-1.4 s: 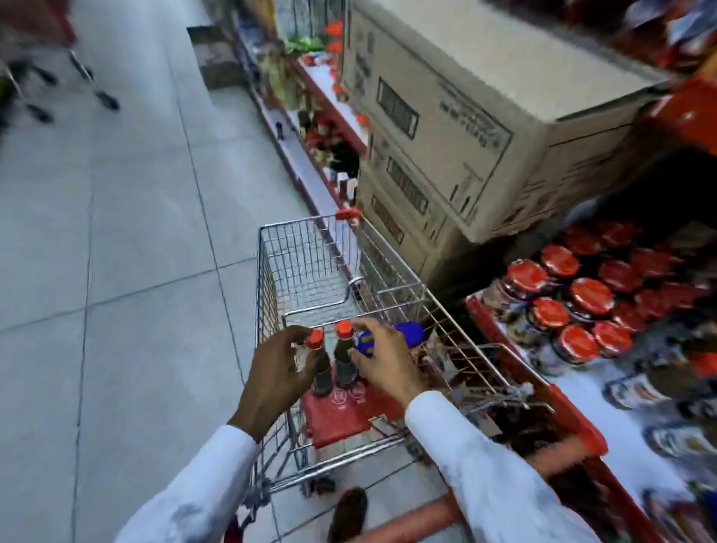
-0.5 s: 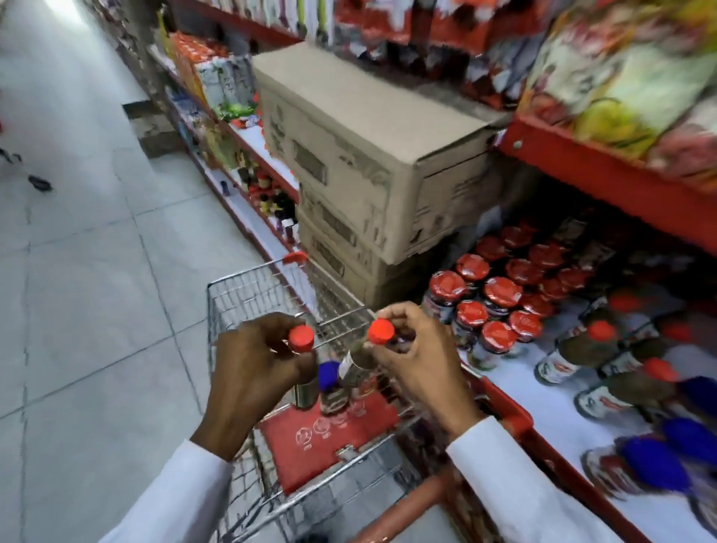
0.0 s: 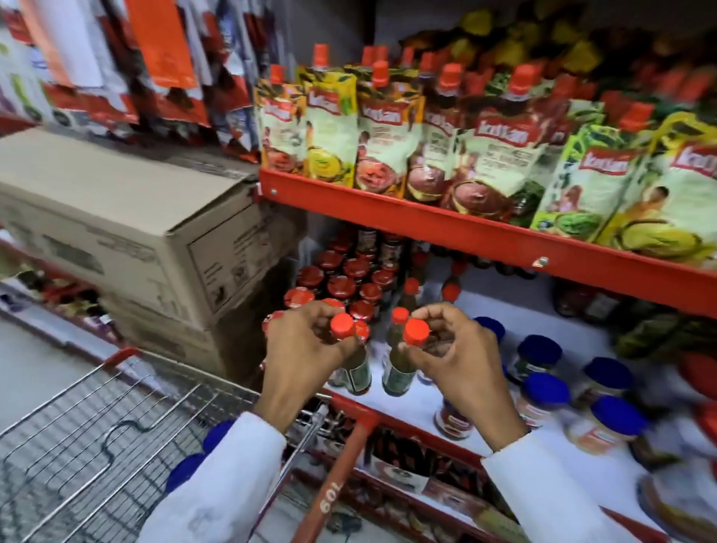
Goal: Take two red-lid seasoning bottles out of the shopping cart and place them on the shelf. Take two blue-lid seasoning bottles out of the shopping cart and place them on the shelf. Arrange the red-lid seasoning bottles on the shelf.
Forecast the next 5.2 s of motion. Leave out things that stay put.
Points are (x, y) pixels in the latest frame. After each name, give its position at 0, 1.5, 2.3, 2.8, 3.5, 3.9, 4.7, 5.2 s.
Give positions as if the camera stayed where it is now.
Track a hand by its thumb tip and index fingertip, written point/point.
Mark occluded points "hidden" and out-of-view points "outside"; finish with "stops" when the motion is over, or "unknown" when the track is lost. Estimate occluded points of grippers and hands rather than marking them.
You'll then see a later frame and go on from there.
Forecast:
red-lid seasoning bottle: (351, 356) (386, 360) stops
red-lid seasoning bottle: (403, 358) (425, 374) stops
blue-lid jar of dark seasoning: (185, 475) (185, 475) (206, 483) (229, 432) (540, 431) (539, 432) (549, 435) (549, 435)
blue-lid jar of beige seasoning: (220, 439) (220, 439) (231, 447) (300, 409) (645, 454) (615, 456) (601, 457) (601, 457)
left hand: (355, 343)/(348, 320) (195, 461)/(183, 450) (219, 489)/(193, 477) (253, 445)/(221, 424) (586, 464)/(562, 421) (579, 456)/(563, 420) (424, 379)/(429, 371) (401, 356)/(379, 347)
right hand: (402, 349)/(412, 321) (272, 429)/(263, 403) (227, 466)/(224, 430) (300, 436)/(302, 385) (634, 468)/(652, 428) (612, 468)/(627, 436) (498, 392)/(504, 372) (416, 354)/(437, 348)

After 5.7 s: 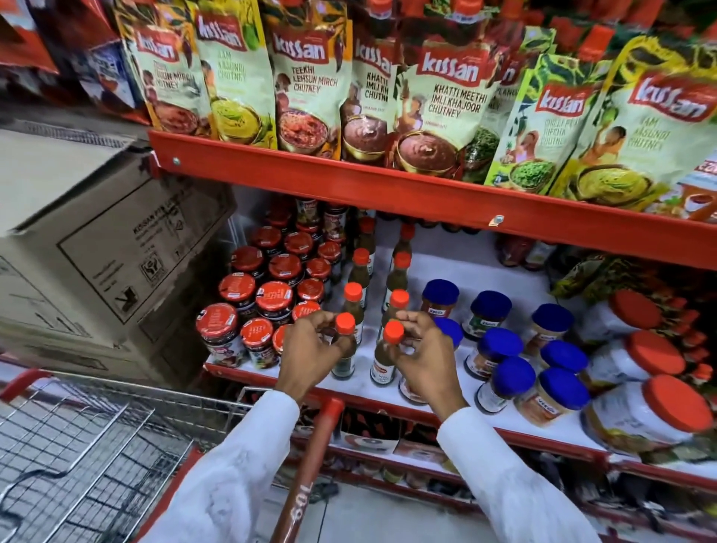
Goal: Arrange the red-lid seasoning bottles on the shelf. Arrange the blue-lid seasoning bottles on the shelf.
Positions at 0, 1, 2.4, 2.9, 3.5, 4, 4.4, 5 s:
blue-lid jar of dark seasoning: (504, 384) (504, 384) (504, 384) (504, 384) (504, 384) (506, 388) (508, 394) (523, 396)
left hand: (350, 340)/(346, 322) (362, 341)/(350, 328) (352, 343)/(353, 323) (350, 345)/(352, 310) (491, 388)/(495, 375) (499, 401)/(504, 376) (486, 402)/(499, 369) (485, 402)/(497, 367)
right hand: (386, 347)/(395, 317) (383, 346)/(390, 332) (381, 348)/(384, 335) (381, 353)/(388, 327) (554, 389)/(533, 358) (545, 391)/(525, 379) (527, 403)/(521, 378) (520, 404)/(524, 371)

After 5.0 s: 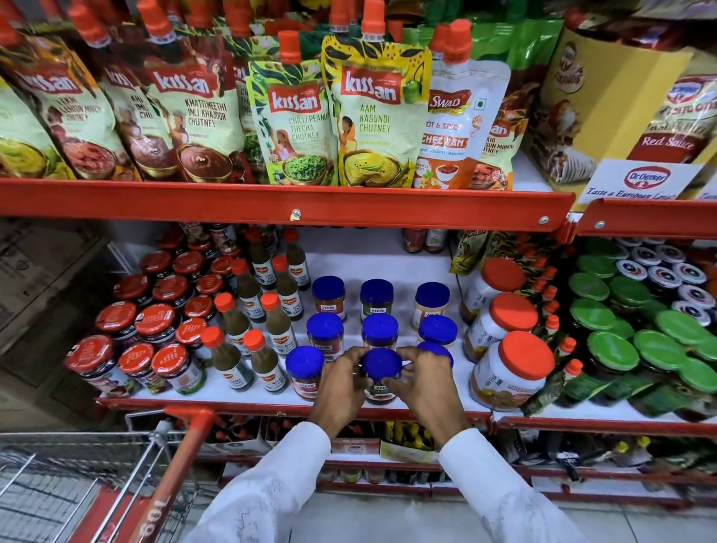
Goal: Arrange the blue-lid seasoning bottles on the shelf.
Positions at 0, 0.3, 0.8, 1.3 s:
blue-lid jar of beige seasoning: (437, 359) (437, 359) (431, 369) (440, 375)
left hand: (361, 386)/(371, 351) (362, 383)/(368, 344) (417, 370)/(424, 343) (443, 380)/(431, 356)
right hand: (385, 382)/(391, 350) (402, 378)/(406, 348) (439, 381)/(441, 345) (473, 384)/(450, 345)

